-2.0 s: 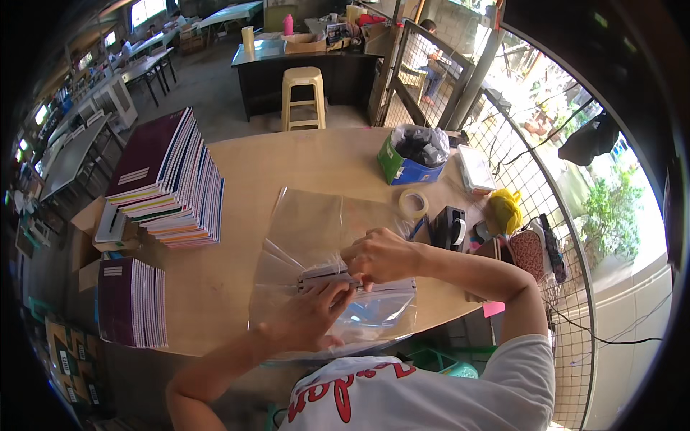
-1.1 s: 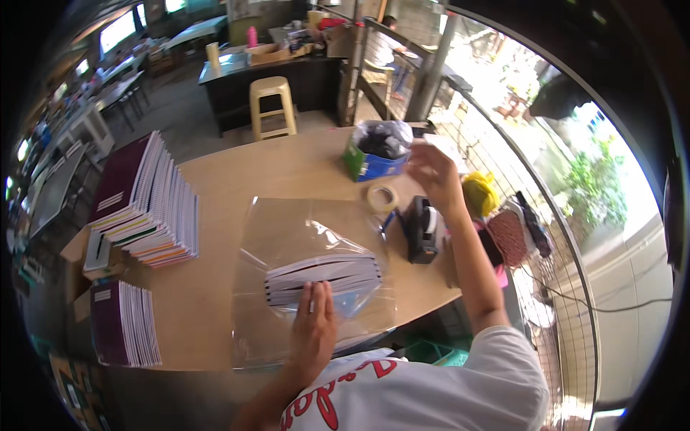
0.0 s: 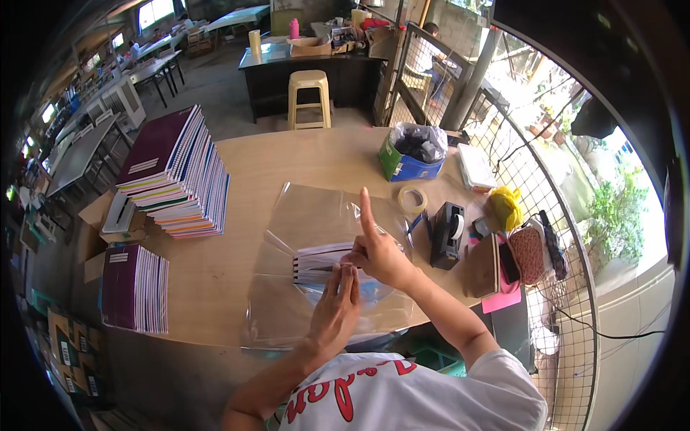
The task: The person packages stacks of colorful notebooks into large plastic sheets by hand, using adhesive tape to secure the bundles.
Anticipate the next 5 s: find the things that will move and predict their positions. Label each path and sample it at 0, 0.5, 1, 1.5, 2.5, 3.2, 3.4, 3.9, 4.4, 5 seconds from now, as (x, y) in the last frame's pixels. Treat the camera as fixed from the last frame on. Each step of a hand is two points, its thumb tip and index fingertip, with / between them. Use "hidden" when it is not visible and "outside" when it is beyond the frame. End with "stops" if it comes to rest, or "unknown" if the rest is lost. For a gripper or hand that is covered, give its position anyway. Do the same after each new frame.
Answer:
plastic-wrapped bundle of spiral notebooks: (343, 269) (338, 277) (350, 274) (351, 272) (353, 260) (353, 264) (355, 258) (352, 255) stops
left hand: (351, 299)/(352, 268) (318, 223)/(292, 184) (323, 324)/(325, 275) (333, 291)/(327, 271) (323, 251)/(318, 254) (328, 240)/(317, 219) (330, 238)/(332, 231) (321, 236)/(325, 237) (321, 240)/(317, 233) (338, 264)/(338, 234)
right hand: (346, 263)/(370, 191) (381, 302)/(361, 269) (391, 286)/(392, 269) (383, 280)/(384, 270) (388, 246)/(391, 246) (378, 237)/(370, 229) (378, 236)/(374, 225) (377, 281)/(371, 256) (348, 279)/(346, 275) (360, 285)/(349, 274)

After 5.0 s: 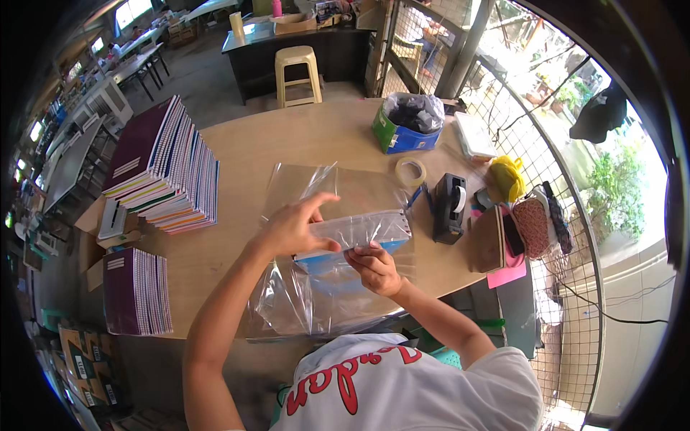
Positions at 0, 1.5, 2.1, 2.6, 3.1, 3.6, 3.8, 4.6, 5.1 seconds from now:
plastic-wrapped bundle of spiral notebooks: (351, 239) (357, 234) (346, 288) (120, 293) (112, 295) stops
stack of spiral notebooks with blue and maroon covers: (142, 147) (142, 147) (142, 147) (142, 147) (142, 147) (142, 154) (151, 154) (347, 195) (344, 219)
left hand: (334, 250)/(332, 217) (347, 250)/(341, 216) (288, 284)/(304, 281) (94, 294)/(99, 292) (89, 197)/(103, 197) (117, 163)/(120, 174) (129, 174)/(128, 183) (321, 215)/(290, 188) (321, 247)/(302, 206)
right hand: (359, 268)/(346, 258) (351, 251)/(359, 260) (406, 251)/(388, 242) (132, 301)/(123, 274) (142, 153)/(169, 133) (150, 143)/(159, 151) (170, 142)/(179, 150) (374, 218)/(395, 184) (372, 237)/(390, 194)

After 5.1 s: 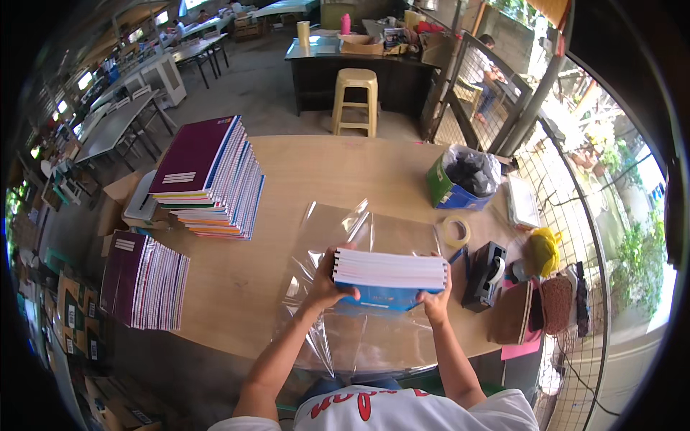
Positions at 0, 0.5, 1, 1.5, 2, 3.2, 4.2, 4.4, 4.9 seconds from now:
stack of spiral notebooks with blue and maroon covers: (388, 278) (395, 275) (379, 303) (366, 297) stops
clear plastic sheet: (364, 291) (364, 291) (364, 291) (364, 291) (364, 291) (367, 308) (371, 294) (366, 293) (362, 294)
left hand: (361, 304)/(349, 255) (368, 309)/(351, 266) (343, 320)/(342, 320) (332, 317)/(338, 320) (334, 318)/(339, 326) (326, 371)/(330, 355) (347, 277)/(352, 264) (376, 330)/(385, 311) (375, 346)/(383, 325)
right hand: (411, 301)/(436, 258) (419, 289)/(434, 274) (365, 270)/(385, 263) (349, 270)/(367, 257) (348, 274)/(365, 255) (377, 379)/(373, 360) (441, 281)/(442, 280) (420, 257)/(426, 256) (358, 256)/(372, 261)

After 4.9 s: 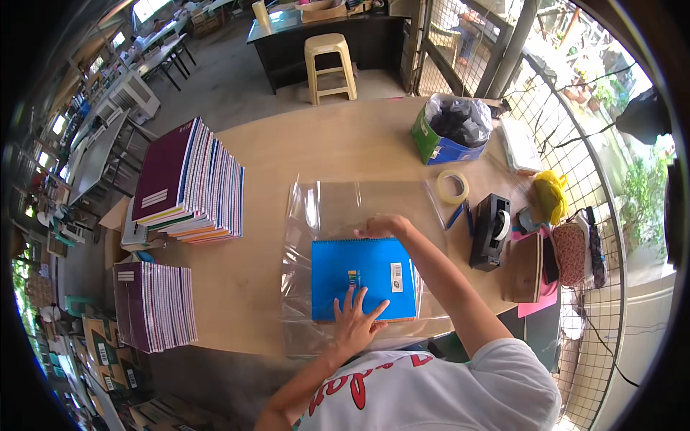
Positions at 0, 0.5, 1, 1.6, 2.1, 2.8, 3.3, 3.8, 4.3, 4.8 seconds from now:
clear plastic sheet: (364, 269) (361, 259) (358, 286) (366, 283) (363, 286) (365, 291) stops
left hand: (384, 324)/(388, 302) (378, 316)/(375, 295) (348, 251)/(353, 261) (355, 255)/(359, 263) (344, 264)/(351, 265) (368, 301)/(342, 282) (357, 317)/(328, 299) (365, 324)/(369, 302) (373, 331)/(369, 302) (371, 339)/(369, 306)
right hand: (352, 233)/(369, 233) (373, 190)/(373, 192) (382, 275)/(361, 265) (436, 218)/(436, 216) (354, 271)/(342, 252) (366, 294)/(359, 290) (360, 314)/(362, 291) (504, 256)/(503, 260) (479, 271)/(475, 276) (367, 297)/(363, 245)

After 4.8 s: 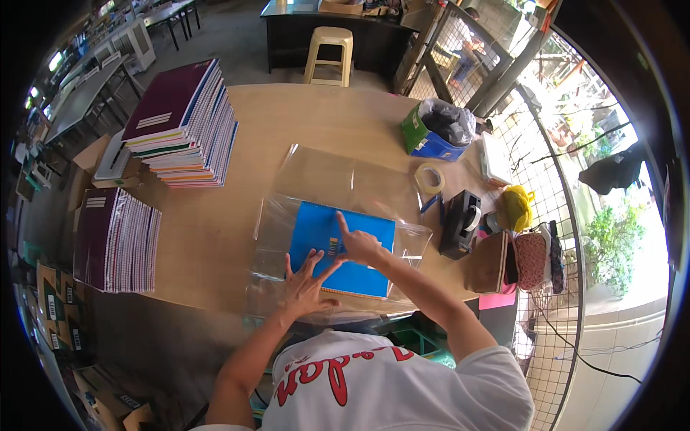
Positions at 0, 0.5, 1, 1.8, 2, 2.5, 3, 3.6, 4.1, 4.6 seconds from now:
stack of spiral notebooks with blue and maroon covers: (341, 250) (340, 252) (359, 244) (365, 248) (363, 249) (365, 253) (359, 249) (365, 254) stops
clear plastic sheet: (339, 255) (340, 254) (359, 239) (364, 249) (365, 253) (364, 255) (357, 251) (362, 253) stops
left hand: (340, 303)/(343, 266) (309, 288)/(309, 285) (340, 285)/(302, 250) (350, 280)/(328, 255) (345, 295)/(338, 258) (346, 311)/(359, 257) (392, 284)/(400, 273) (336, 305)/(291, 213) (340, 272)/(327, 252) (343, 279)/(327, 249)
right hand: (338, 264)/(342, 211) (321, 225)/(332, 193) (390, 257)/(398, 229) (400, 195)/(412, 187) (482, 174)/(488, 154) (383, 242)/(386, 233) (380, 242)/(384, 233) (415, 278)/(412, 275) (400, 309)/(407, 302) (426, 273)/(401, 244)

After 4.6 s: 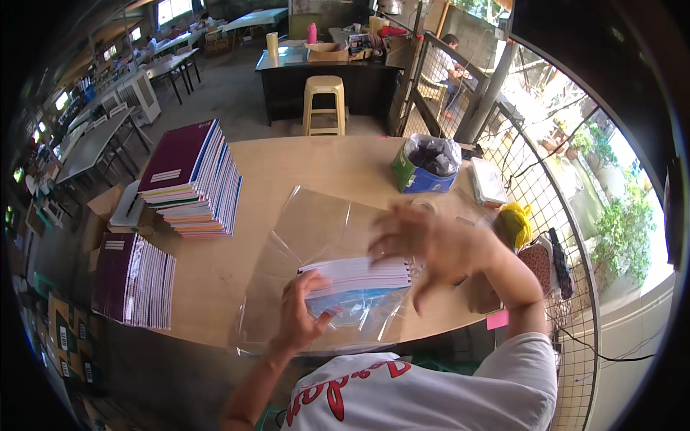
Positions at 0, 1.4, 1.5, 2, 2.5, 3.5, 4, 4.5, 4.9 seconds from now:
clear plastic sheet: (355, 286) (359, 279) (365, 278) (364, 275) (347, 282) (352, 281) (360, 280) (356, 282) (361, 286)
left hand: (341, 307)/(325, 280) (351, 308)/(363, 279) (355, 307)/(369, 277) (356, 306)/(367, 277) (361, 308)/(368, 279) (345, 298)/(345, 290) (335, 277)/(327, 272) (336, 274)/(326, 255) (333, 278)/(336, 273)
right hand: (410, 293)/(382, 268) (501, 198)/(491, 197) (478, 253)/(483, 260) (447, 290)/(443, 293) (360, 268)/(374, 204) (403, 314)/(400, 261) (392, 267)/(397, 261) stops

